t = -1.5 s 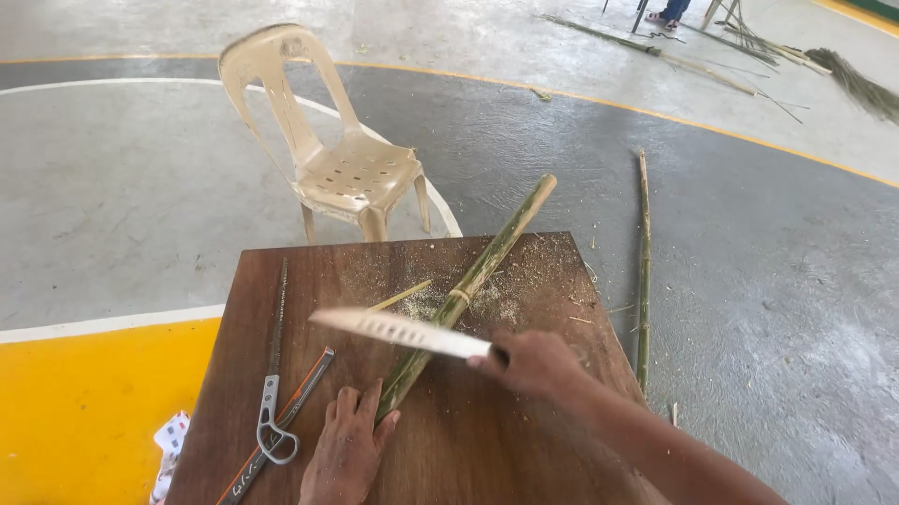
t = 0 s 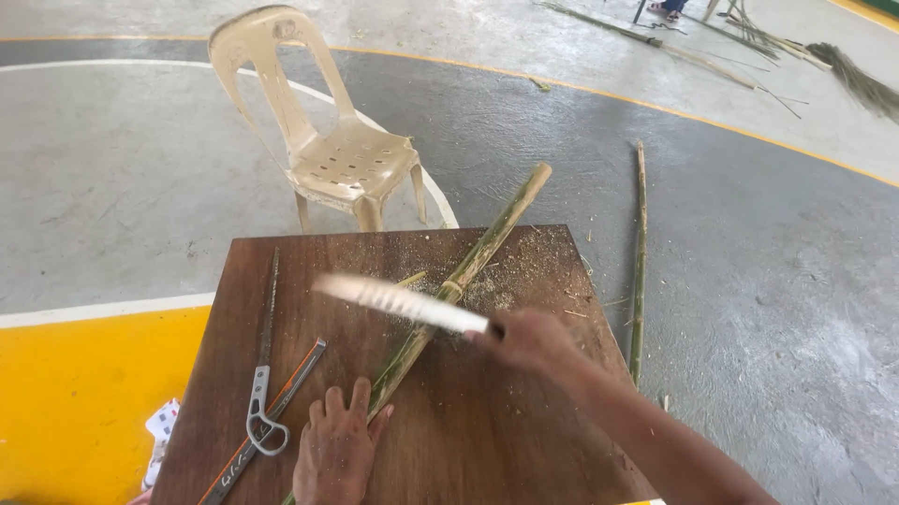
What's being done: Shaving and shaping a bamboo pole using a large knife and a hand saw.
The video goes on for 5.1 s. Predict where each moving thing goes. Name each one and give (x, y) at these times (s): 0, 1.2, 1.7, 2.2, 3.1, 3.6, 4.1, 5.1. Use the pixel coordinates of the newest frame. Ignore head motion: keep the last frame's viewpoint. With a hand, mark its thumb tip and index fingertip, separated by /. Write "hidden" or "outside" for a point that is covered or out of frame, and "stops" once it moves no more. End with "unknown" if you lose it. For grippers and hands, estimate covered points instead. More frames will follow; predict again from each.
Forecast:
large knife with perforated blade: (433, 311) (442, 303) (436, 325) (500, 244) (508, 269) (506, 270) (506, 270) (499, 274)
thick partly shaved bamboo pole: (420, 338) (412, 334) (409, 340) (407, 336) hidden hidden (397, 328) (455, 304)
left hand: (392, 408)/(362, 380) (380, 397)/(355, 391) stops
right hand: (476, 324)/(505, 329) (477, 323)/(500, 320) (478, 343)/(503, 342) (516, 282)/(541, 297) (518, 292)/(545, 299) (519, 296)/(545, 301) (517, 296)/(543, 298) (514, 301)/(538, 303)

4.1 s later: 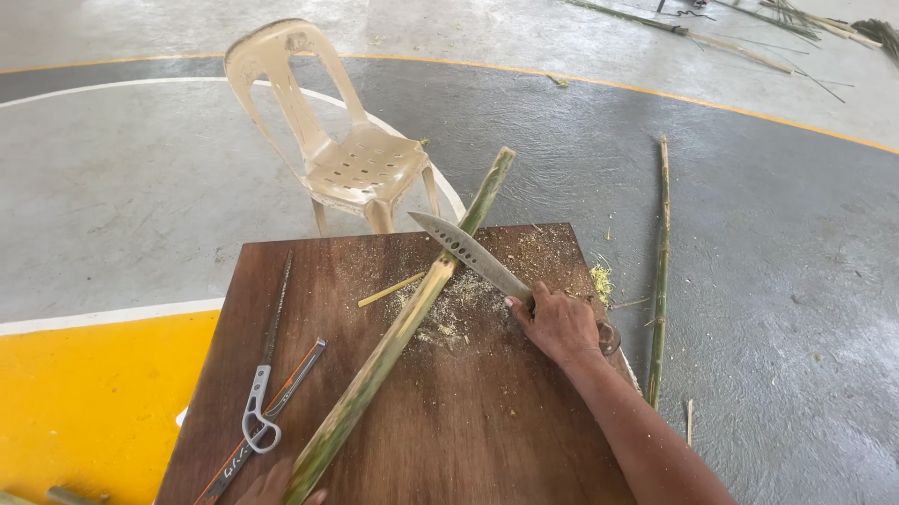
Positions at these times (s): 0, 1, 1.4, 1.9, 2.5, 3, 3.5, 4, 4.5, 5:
large knife with perforated blade: (500, 275) (494, 279) (489, 277) (419, 359) (447, 330) (451, 316) (444, 334) (457, 313) (489, 283) (492, 292)
thick partly shaved bamboo pole: (400, 332) (449, 309) (499, 239) (496, 240) (504, 245) (502, 240) (504, 243) stops
left hand: (325, 487)/(300, 450) (344, 477)/(313, 465) (425, 364)/(399, 359) (410, 391)/(381, 392) (421, 399)/(391, 387) (418, 402)/(390, 383) (417, 407)/(396, 384) (420, 414)/(398, 390) (422, 411)/(398, 389) (416, 402)/(394, 380)
right hand: (510, 300)/(539, 303) (507, 305)/(534, 307) (508, 304)/(532, 305) (458, 370)/(489, 366) (480, 357)/(498, 350) (485, 345)/(504, 339) (483, 359)/(500, 344) (490, 345)/(516, 347) (508, 311)/(537, 318) (516, 334)/(540, 287)

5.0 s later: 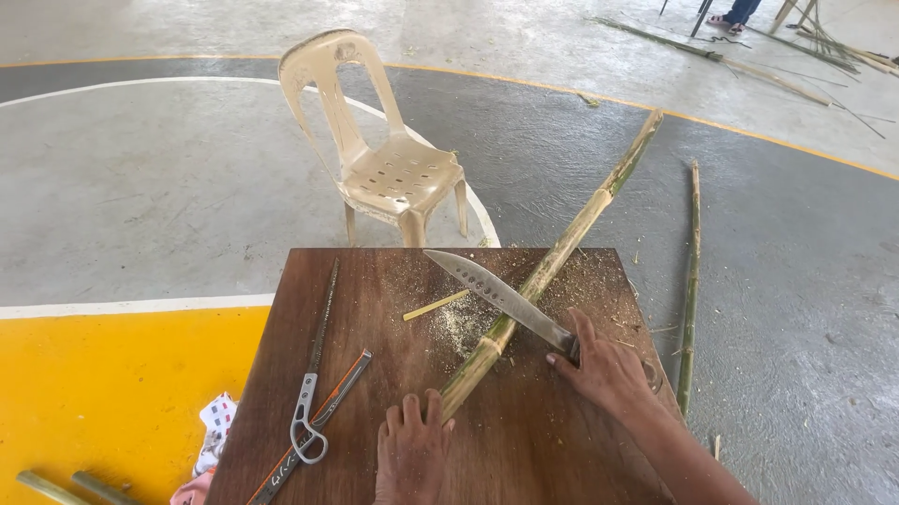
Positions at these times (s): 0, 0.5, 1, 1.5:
large knife with perforated blade: (528, 314) (478, 353) (464, 375) (508, 306)
right hand: (552, 358)/(577, 311) (520, 384)/(548, 380) (513, 389)/(530, 374) (525, 347)/(549, 346)

